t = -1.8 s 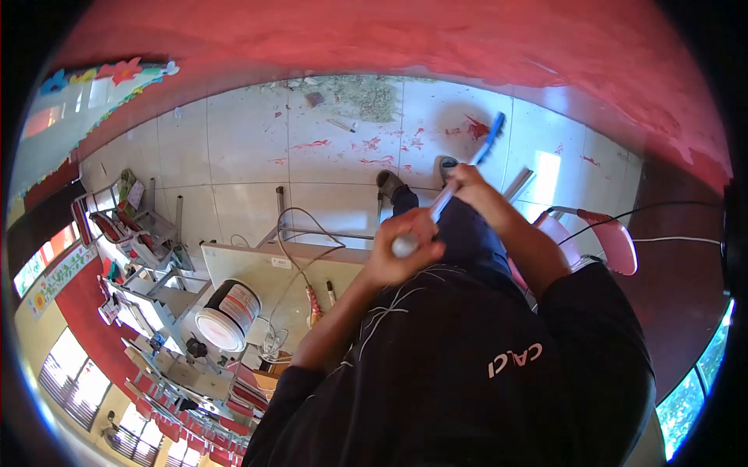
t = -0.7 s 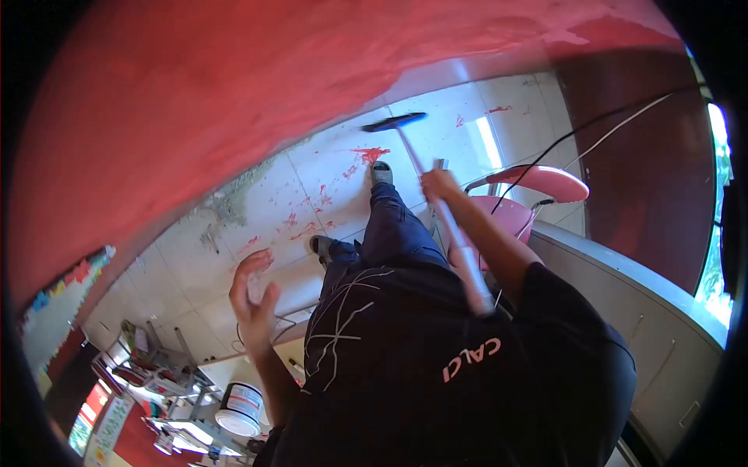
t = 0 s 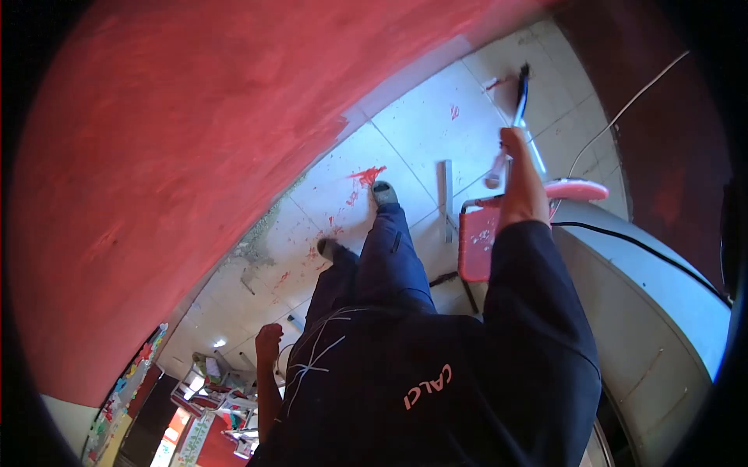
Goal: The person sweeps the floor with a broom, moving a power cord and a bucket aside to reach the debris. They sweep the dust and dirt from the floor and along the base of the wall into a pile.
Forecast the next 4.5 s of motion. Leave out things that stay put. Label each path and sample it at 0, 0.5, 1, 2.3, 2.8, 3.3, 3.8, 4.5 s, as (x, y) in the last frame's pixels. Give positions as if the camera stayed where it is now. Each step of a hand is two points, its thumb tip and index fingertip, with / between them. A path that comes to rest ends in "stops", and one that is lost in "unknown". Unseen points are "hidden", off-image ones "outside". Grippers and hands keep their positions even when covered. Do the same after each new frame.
blue broom with pale handle: (517, 123) (366, 248) (385, 224) (350, 217) (232, 334) (268, 300) (236, 313) (201, 379)
left hand: (279, 329)/(281, 327) (281, 312)/(281, 310) (253, 344)/(254, 343) (250, 372)/(252, 369) (218, 371)/(223, 371) (226, 380)/(228, 378) (189, 374)/(191, 372) (183, 367)/(185, 366)
right hand: (498, 137)/(496, 139) (406, 292)/(398, 272) (382, 253)/(390, 254) (362, 236)/(358, 235) (245, 347)/(247, 344) (276, 312)/(279, 313) (237, 322)/(242, 320) (211, 396)/(216, 395)

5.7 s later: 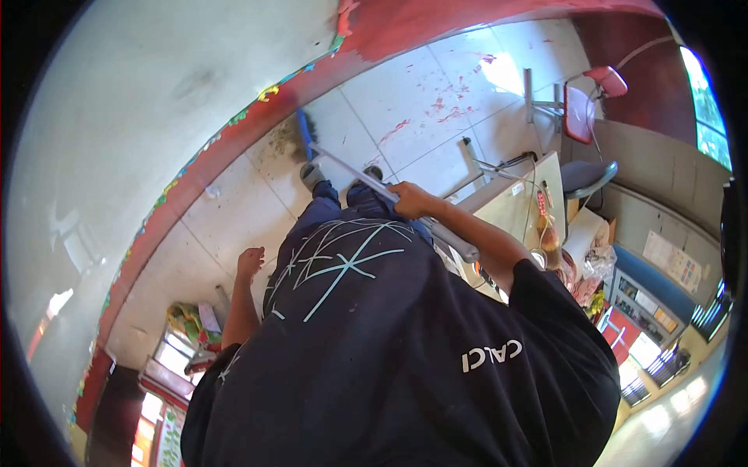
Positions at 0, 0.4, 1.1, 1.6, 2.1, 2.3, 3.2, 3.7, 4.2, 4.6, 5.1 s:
blue broom with pale handle: (368, 181) (472, 170) (532, 128) (525, 109) (518, 70) (484, 95) (454, 112) (330, 211) (293, 268) (304, 231) (204, 298)
left hand: (262, 247)/(262, 251) (269, 193)/(267, 195) (353, 146)/(344, 148) (403, 96)/(395, 98) (376, 135)/(369, 138) (344, 170)/(340, 174) (258, 288)/(258, 289) (236, 317)/(235, 315) (174, 307)/(176, 308) (189, 331)/(189, 328) (194, 322)/(195, 322)
right hand: (400, 205)/(389, 198) (487, 214)/(484, 200) (521, 137)/(521, 140) (544, 145)/(538, 140) (511, 85)/(511, 86) (491, 123)/(490, 120) (455, 122)/(452, 132) (339, 231)/(339, 238) (320, 309)/(323, 299) (309, 259)/(316, 256) (231, 317)/(231, 309)

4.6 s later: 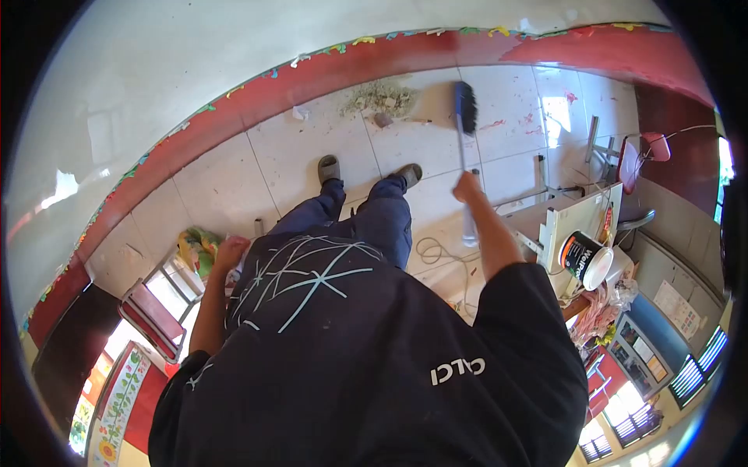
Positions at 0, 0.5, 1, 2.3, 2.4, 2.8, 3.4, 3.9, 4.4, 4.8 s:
blue broom with pale handle: (463, 161) (317, 192) (448, 190) (518, 219) (528, 216) (471, 214) (523, 290) (517, 278) (455, 308) (384, 247)
left hand: (245, 242)/(245, 239) (262, 231)/(259, 233) (255, 228)/(254, 232) (270, 216)/(268, 210) (274, 217)/(271, 212) (320, 195)/(314, 194) (469, 139)/(463, 135) (563, 145)/(559, 139) (559, 177)/(557, 170) (542, 211)/(542, 205)
right hand: (458, 191)/(463, 191) (351, 226)/(353, 217) (478, 247)/(476, 220) (510, 258)/(511, 246) (515, 240)/(517, 237) (462, 244)/(460, 243) (508, 312)/(504, 305) (510, 277)/(508, 275) (452, 301)/(452, 298) (386, 225)/(384, 226)

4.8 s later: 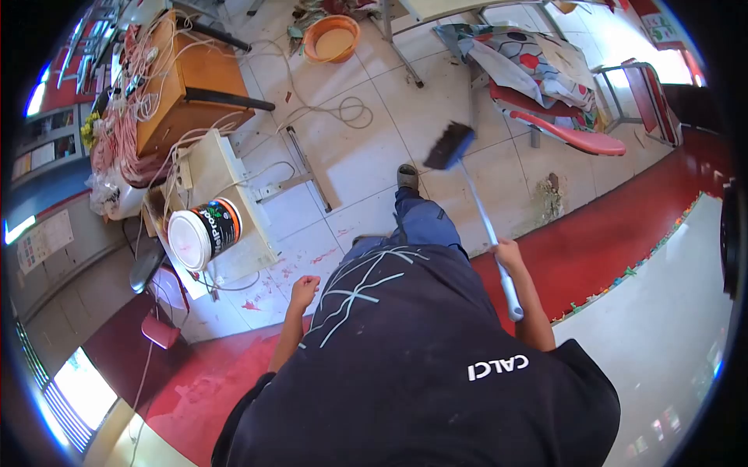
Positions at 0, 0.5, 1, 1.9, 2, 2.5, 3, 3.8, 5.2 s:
blue broom with pale handle: (483, 214) (479, 105) (465, 175) (377, 75) (382, 73) (420, 170) (386, 127) (452, 107) (448, 210)
left hand: (318, 279)/(316, 280) (312, 225)/(310, 226) (277, 215)/(274, 217) (247, 186)/(247, 189) (243, 192)/(242, 195) (276, 143)/(277, 146) (277, 151)/(274, 154) (294, 141)/(292, 144) (295, 154)/(291, 157)
right hand: (489, 248)/(485, 237) (481, 124)/(480, 127) (462, 206)/(460, 207) (384, 108)/(386, 103) (384, 98)/(387, 94) (424, 222)/(431, 207) (394, 158)/(392, 163) (452, 143)/(454, 137) (446, 240)/(445, 234)

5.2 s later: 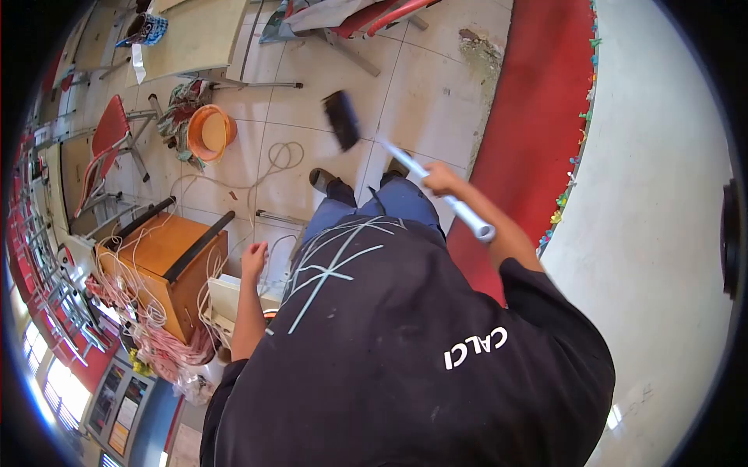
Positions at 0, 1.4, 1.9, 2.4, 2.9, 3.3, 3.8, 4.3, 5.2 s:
blue broom with pale handle: (403, 158) (527, 92) (546, 42) (571, 51) (558, 108) (382, 154) (308, 163) (300, 165) (214, 165)
left hand: (267, 242)/(267, 245) (338, 46)/(331, 51) (344, 55)/(334, 62) outside (533, 4)/(528, 3) (512, 25)/(509, 22) (513, 88)/(512, 84) (490, 109)/(489, 107) (477, 128)/(477, 123)
right hand: (426, 181)/(421, 176) (532, 116)/(526, 107) (552, 59)/(550, 60) (579, 83)/(576, 74) (557, 125)/(547, 119) (353, 127)/(355, 144) (312, 139)/(308, 138) (285, 142)/(292, 140) (219, 156)/(220, 151)

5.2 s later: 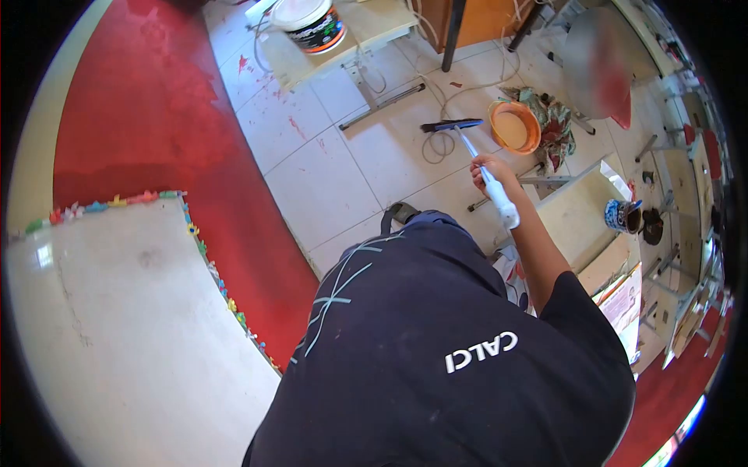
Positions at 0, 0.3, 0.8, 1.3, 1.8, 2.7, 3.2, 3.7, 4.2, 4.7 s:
blue broom with pale handle: (472, 151) (415, 183) (310, 230) (402, 224) (493, 158) (479, 122) (468, 182) (440, 204) (438, 217) (438, 215)
left hand: (327, 305)/(330, 307) (310, 263)/(312, 266) (251, 293)/(256, 283) (254, 263)/(259, 261) (306, 242)/(305, 243) (317, 212)/(315, 214) (379, 125)/(374, 124) (439, 131)/(434, 129) (440, 144)/(435, 139) (439, 134)/(435, 133)
right hand: (473, 160)/(474, 165) (433, 186)/(430, 193) (320, 224)/(318, 228) (420, 254)/(418, 260) (496, 189)/(495, 192) (475, 144)/(478, 142) (458, 244)/(466, 234) (409, 236)/(411, 234) (411, 241)/(409, 246) (404, 251)/(405, 256)

